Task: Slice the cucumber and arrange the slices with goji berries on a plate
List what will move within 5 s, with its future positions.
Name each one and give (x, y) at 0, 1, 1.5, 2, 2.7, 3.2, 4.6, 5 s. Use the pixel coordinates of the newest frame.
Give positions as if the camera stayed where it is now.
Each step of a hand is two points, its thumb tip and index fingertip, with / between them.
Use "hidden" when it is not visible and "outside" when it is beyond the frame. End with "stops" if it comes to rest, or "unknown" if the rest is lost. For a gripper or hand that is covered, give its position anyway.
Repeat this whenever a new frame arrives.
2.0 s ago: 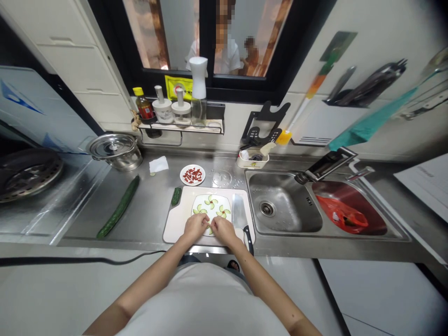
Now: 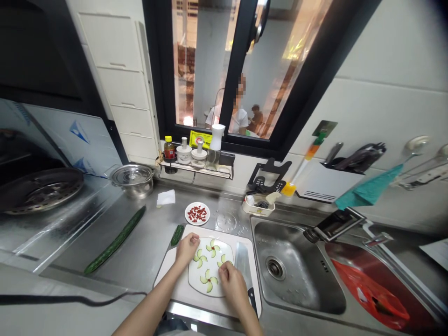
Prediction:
pinch of goji berries: hidden hidden hidden hidden (196, 210) (205, 210) (197, 246) (198, 251)
left hand: (197, 241)/(198, 239) (189, 214)/(188, 216) (190, 212)/(188, 215) (190, 214)/(189, 215) (198, 211)/(195, 212) (205, 212)/(206, 210) (194, 248)/(196, 244) (195, 252)/(197, 248)
right hand: (222, 268)/(221, 273) (231, 268)/(230, 277) (231, 269)/(230, 276) (232, 268)/(230, 275) (227, 264)/(227, 270) (220, 229)/(218, 231) (204, 254)/(203, 257) (203, 254)/(202, 258)

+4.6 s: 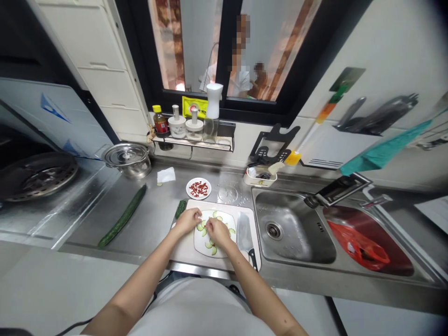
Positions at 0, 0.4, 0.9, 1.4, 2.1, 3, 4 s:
left hand: (199, 220)/(201, 216) (200, 224)/(201, 220) (200, 225)/(201, 221) (201, 225)/(201, 220) (201, 225)/(201, 221) (193, 226)/(194, 220) (197, 243)/(198, 233)
right hand: (208, 225)/(208, 227) (207, 225)/(207, 228) (206, 225)/(206, 228) (207, 225)/(207, 226) (207, 225)/(207, 226) (242, 239)/(240, 241) (230, 250)/(232, 246)

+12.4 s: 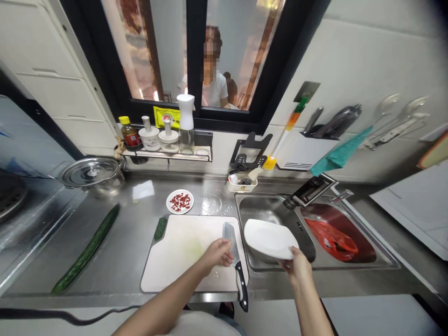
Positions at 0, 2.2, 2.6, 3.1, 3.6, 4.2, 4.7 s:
empty white square plate: (270, 239) (211, 203) stops
black-handled kitchen knife: (234, 258) (234, 258) (234, 258) (234, 258) (233, 256) (233, 254) (219, 243)
short cucumber piece: (160, 229) (160, 229) (160, 229) (161, 226) (161, 223) (177, 235) (185, 245)
left hand: (232, 240)/(231, 244) (197, 214)/(198, 211) (197, 212)/(196, 210) (173, 217)/(171, 213) (166, 226)/(158, 221) (179, 238)/(179, 229) (185, 247)/(189, 240)

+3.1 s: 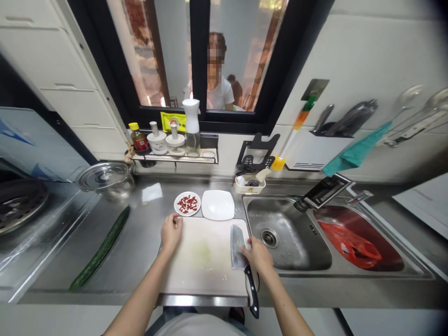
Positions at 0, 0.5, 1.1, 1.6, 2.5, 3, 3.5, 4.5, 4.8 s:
black-handled kitchen knife: (242, 259) (242, 260) (242, 258) (227, 247) (206, 248) (205, 249) (206, 252) (201, 244) (201, 245)
short cucumber piece: (169, 228) (169, 226) (184, 238) (193, 248) (196, 249) stops
left hand: (180, 219)/(179, 216) (174, 229)/(166, 223) (187, 241)/(186, 232) (193, 251)/(197, 243) (196, 253)/(201, 248) stops
right hand: (244, 247)/(247, 244) (243, 263)/(249, 265) (243, 260)/(250, 263) (231, 255)/(231, 254) (215, 260)/(214, 261) (215, 264)/(214, 264) (218, 270)/(216, 268) (212, 258)/(209, 257) (214, 260)/(210, 258)

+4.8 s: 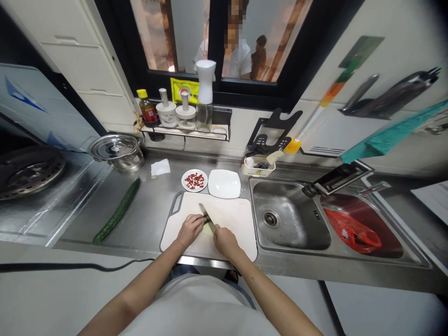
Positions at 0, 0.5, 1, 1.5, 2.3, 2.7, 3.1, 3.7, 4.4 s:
black-handled kitchen knife: (208, 218) (205, 214) (206, 217) (207, 216) (201, 208) (207, 219) (209, 222) (203, 210) (213, 229)
right hand: (219, 232)/(215, 230) (214, 227)/(212, 225) (216, 229)/(213, 227) (216, 229)/(213, 227) (211, 221)/(208, 220) (217, 232)/(214, 230) (219, 236)/(216, 234) (214, 225)/(210, 222) (225, 245)/(220, 241)

